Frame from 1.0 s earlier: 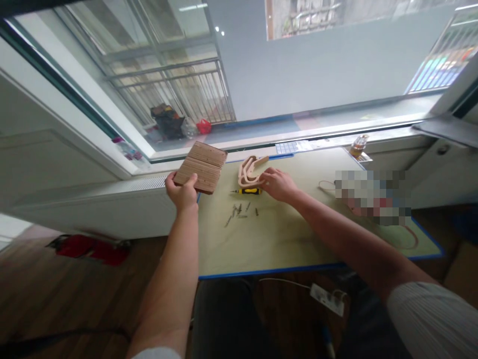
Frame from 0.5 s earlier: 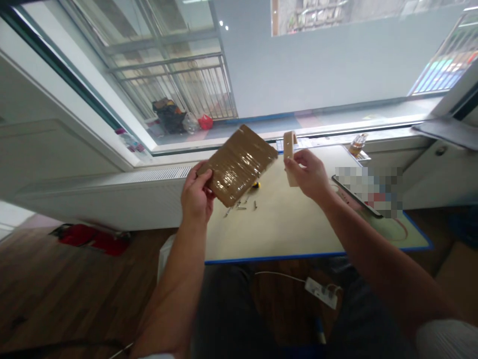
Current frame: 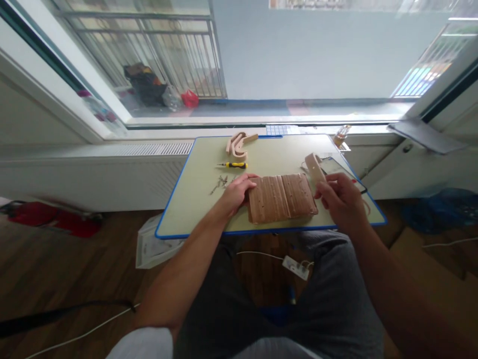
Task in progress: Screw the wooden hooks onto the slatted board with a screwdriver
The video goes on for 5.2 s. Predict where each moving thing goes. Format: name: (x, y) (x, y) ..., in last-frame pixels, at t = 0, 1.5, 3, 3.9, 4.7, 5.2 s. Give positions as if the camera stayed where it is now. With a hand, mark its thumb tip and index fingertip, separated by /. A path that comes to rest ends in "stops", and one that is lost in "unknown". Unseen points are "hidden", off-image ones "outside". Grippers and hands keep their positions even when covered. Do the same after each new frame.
brown slatted wooden board: (281, 197) (270, 178) stops
light wooden hook: (316, 173) (258, 174) (264, 198) (263, 194) stops
left hand: (258, 182)/(262, 179) (251, 201)/(246, 193) (252, 201)/(252, 184) (252, 203)/(252, 185) (233, 181)/(234, 175) (239, 184)/(243, 186)
right hand: (317, 182)/(322, 186) (266, 170)/(265, 152) (267, 214)/(261, 206) (266, 210)/(256, 199) (274, 213)/(262, 194) (278, 189)/(265, 187)

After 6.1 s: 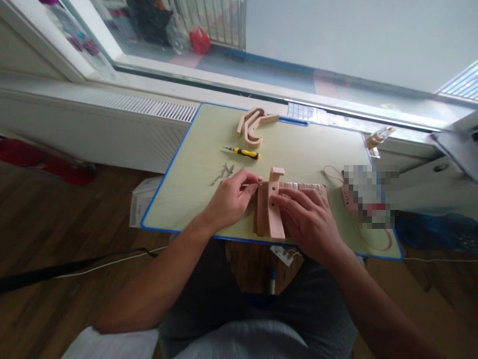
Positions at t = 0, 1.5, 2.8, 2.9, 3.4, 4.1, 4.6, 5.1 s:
yellow and black screwdriver: (243, 152) (243, 152) (243, 152) (243, 152) (243, 152) (243, 152) (243, 151) (298, 141)
small metal screw: (259, 183) (271, 187) hidden hidden hidden (269, 187) stops
left hand: (260, 185)/(263, 183) (272, 193)/(271, 192) (269, 201)/(268, 183) (270, 202)/(268, 183) (270, 203)/(267, 184) (271, 202)/(268, 183) (271, 201)/(269, 181) (269, 195)/(272, 185)
right hand: (283, 211)/(272, 199) (275, 188)/(274, 189) (270, 190)/(268, 192) (270, 190)/(269, 193) (270, 191)/(270, 194) (282, 163)/(280, 163) (253, 157)/(253, 154) (311, 142)/(315, 136)

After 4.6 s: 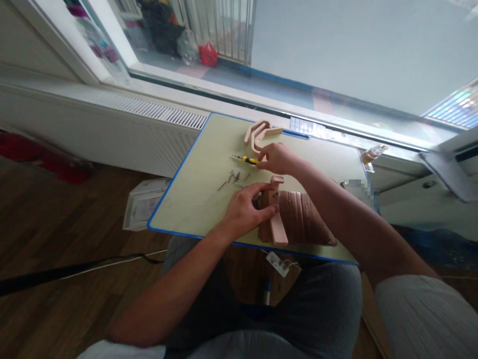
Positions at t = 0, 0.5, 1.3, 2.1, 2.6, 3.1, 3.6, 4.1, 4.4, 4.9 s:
yellow and black screwdriver: (249, 160) (306, 155) (301, 183) (298, 185) (292, 181) (291, 181) (290, 180) (291, 181) stops
left hand: (276, 208)/(274, 189) (275, 202)/(277, 193) (277, 197)/(280, 192) (277, 197)/(279, 191) (279, 200)/(277, 192) (279, 201)/(278, 191) (279, 201)/(277, 191) (278, 198)/(279, 193) stops
right hand: (259, 166)/(259, 163) (317, 156)/(320, 151) (308, 181)/(303, 177) (306, 185)/(296, 180) (297, 181)/(291, 180) (293, 181)/(291, 179) (289, 180)/(293, 177) (291, 184)/(289, 179) (289, 183)/(293, 180) (287, 187)/(286, 182)

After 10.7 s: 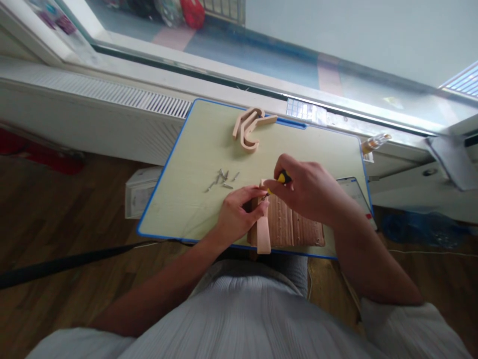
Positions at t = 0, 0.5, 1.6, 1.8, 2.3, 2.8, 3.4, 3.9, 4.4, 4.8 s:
right hand: (270, 184)/(276, 181) (271, 186)/(272, 182) (276, 186)/(278, 180) (281, 193)/(275, 186) (276, 184)/(274, 185) (283, 188)/(274, 187) (272, 184)/(270, 180) (281, 187)/(271, 187) (272, 184)/(272, 183) (280, 191)/(273, 188)

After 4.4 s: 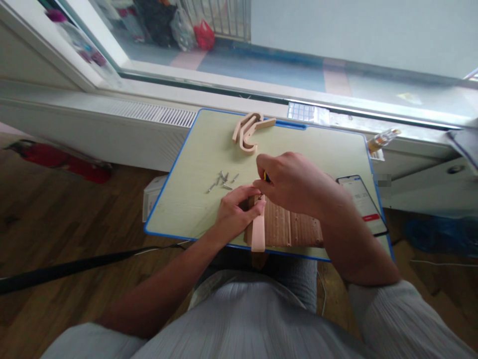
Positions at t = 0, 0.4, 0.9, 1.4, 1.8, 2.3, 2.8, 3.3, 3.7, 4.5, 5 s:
right hand: (263, 181)/(264, 181) (271, 188)/(265, 186) (265, 189)/(267, 186) (277, 187)/(271, 188) (263, 180)/(278, 183) (274, 187)/(264, 188) (261, 185)/(260, 181) (271, 188)/(265, 184) (263, 183)/(269, 180) (263, 185)/(272, 182) (266, 183)/(273, 182)

